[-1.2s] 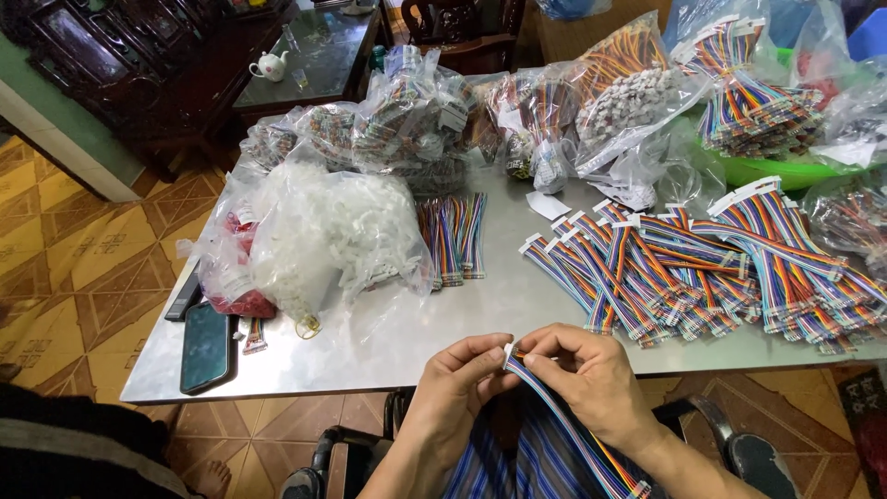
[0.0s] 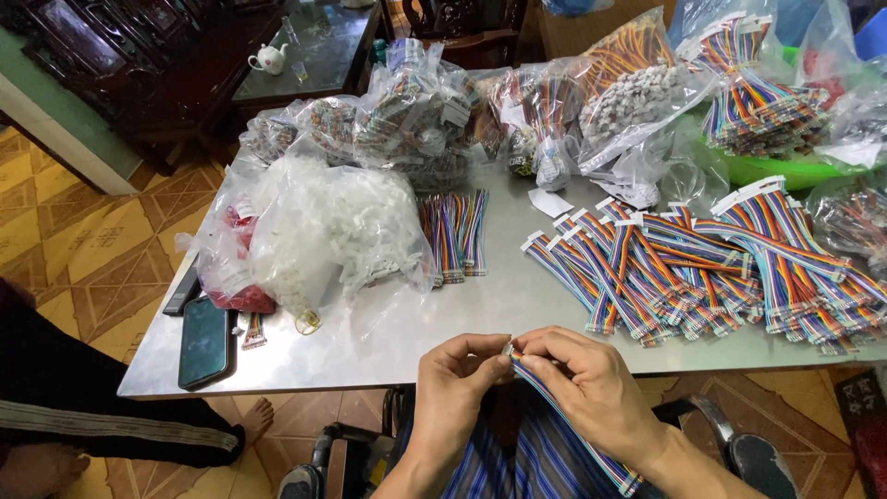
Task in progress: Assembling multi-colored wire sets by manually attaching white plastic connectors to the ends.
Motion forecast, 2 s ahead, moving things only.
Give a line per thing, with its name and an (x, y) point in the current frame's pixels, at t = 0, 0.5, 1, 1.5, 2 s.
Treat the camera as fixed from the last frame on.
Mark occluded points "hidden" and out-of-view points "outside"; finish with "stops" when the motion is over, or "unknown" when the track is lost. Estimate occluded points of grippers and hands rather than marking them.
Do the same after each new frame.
multi-colored ribbon wire set with white connector: (563, 417) (565, 412) (562, 412) (557, 398) (545, 406)

